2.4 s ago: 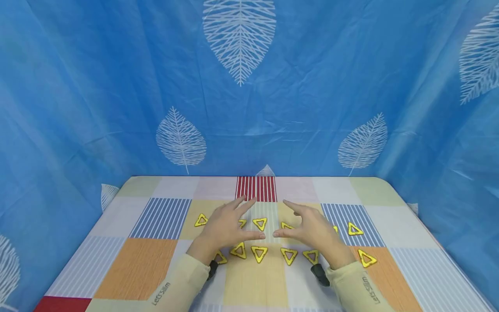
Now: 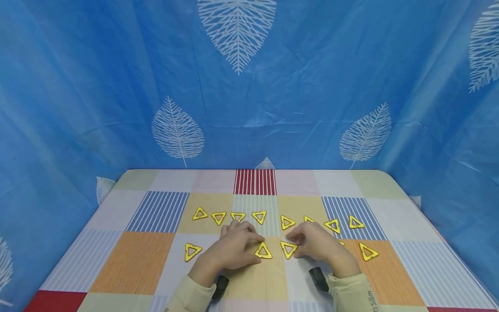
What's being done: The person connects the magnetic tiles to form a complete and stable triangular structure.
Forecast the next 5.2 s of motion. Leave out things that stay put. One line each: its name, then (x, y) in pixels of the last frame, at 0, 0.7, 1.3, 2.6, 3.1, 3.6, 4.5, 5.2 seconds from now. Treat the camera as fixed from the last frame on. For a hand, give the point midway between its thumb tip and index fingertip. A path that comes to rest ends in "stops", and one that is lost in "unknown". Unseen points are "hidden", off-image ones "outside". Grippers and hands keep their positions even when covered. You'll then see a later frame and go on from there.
yellow and red triangular magnetic tile: (263, 251) (272, 263) (270, 261) stops
yellow and red triangular magnetic tile: (288, 249) (287, 248) (285, 248) (274, 253) stops
left hand: (266, 253) (274, 265) (272, 263) (271, 262) (243, 245) (236, 246) (243, 241) (246, 244)
right hand: (292, 250) (292, 251) (289, 248) (276, 257) stops

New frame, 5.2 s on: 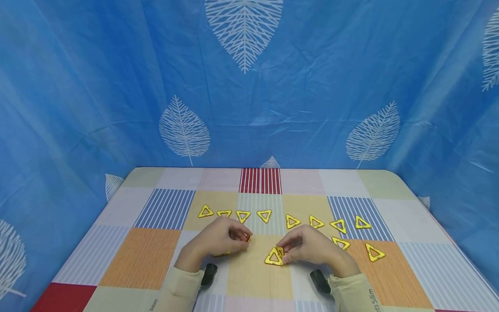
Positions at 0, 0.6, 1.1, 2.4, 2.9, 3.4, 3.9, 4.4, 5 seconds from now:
yellow and red triangular magnetic tile: (280, 252) (278, 249) (276, 249) (275, 248) (274, 247) (269, 249) stops
yellow and red triangular magnetic tile: (247, 238) (263, 248) (267, 248) (267, 247) (265, 248) (265, 255) stops
left hand: (251, 242) (267, 252) (270, 250) (269, 247) (268, 246) (270, 253) stops
right hand: (281, 256) (279, 253) (277, 252) (276, 252) (278, 252) (288, 238) (300, 225) stops

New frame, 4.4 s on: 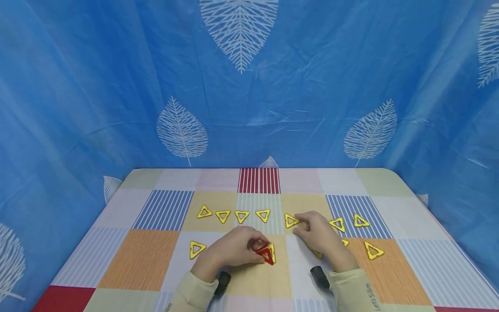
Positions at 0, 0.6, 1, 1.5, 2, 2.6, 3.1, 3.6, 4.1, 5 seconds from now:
yellow and red triangular magnetic tile: (271, 252) (272, 252) (272, 252) (272, 252) (272, 253) (271, 253) (270, 254) (269, 252) (275, 242) (283, 230)
yellow and red triangular magnetic tile: (268, 248) (269, 248) (269, 248) (269, 248) (270, 249) (268, 249) (268, 249) (268, 247) (274, 238) (282, 227)
yellow and red triangular magnetic tile: (265, 255) (266, 255) (266, 255) (265, 255) (267, 256) (266, 255) (266, 255) (265, 253) (272, 242) (280, 230)
yellow and red triangular magnetic tile: (291, 221) (291, 221) (290, 223) (286, 222) (280, 247) (274, 254) (273, 252) (273, 251) (279, 241) (287, 229)
left hand: (269, 255) (269, 255) (269, 255) (268, 255) (270, 256) (270, 256) (270, 256) (266, 253) (243, 241) (221, 252)
right hand: (296, 224) (296, 224) (296, 226) (290, 224) (284, 247) (276, 254) (274, 256) (269, 255) (276, 244) (285, 230)

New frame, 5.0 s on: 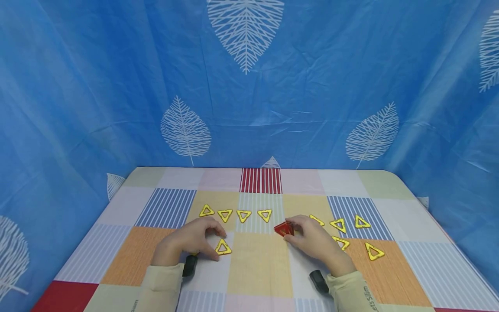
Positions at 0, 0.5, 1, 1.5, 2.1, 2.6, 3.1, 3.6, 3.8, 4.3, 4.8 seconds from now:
yellow and red triangular magnetic tile: (223, 248) (224, 248) (244, 245) (261, 252) (264, 256) stops
yellow and red triangular magnetic tile: (317, 221) (317, 221) (317, 221) (317, 221) (316, 222) (315, 223) (314, 221) (304, 228) (295, 234) (285, 247) (279, 250)
left hand: (224, 250) (226, 250) (245, 249) (261, 255) (265, 259) (263, 259) (263, 259) (264, 258) stops
right hand: (287, 230) (287, 228) (301, 226) (317, 225) (320, 226) (321, 226) (317, 220) (305, 226) (298, 233) (287, 244) (280, 249)

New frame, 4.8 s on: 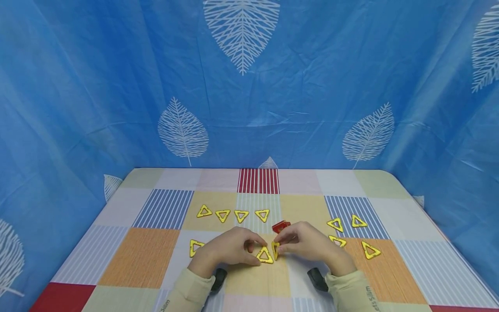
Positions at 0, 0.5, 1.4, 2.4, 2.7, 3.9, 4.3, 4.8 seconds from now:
yellow and red triangular magnetic tile: (195, 248) (195, 248) (195, 248) (197, 249) (200, 246) (237, 242) (253, 247) (260, 249)
left hand: (265, 258) (266, 257) (229, 241) (196, 248) (199, 245) (239, 240) (256, 244) (262, 250)
right hand: (277, 249) (274, 250) (270, 255) stops

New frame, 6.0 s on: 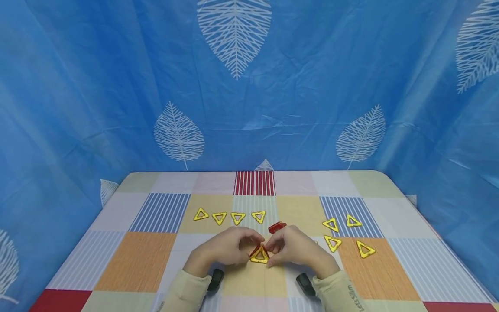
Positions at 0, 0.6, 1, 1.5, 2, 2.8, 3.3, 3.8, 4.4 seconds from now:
yellow and red triangular magnetic tile: hidden hidden (311, 250) (311, 250) (310, 248) (300, 245) (284, 253) (274, 256) (271, 256)
right hand: (267, 260) (274, 251) (296, 240) (315, 247) (315, 249) (304, 245) (288, 254) (280, 258) (271, 257)

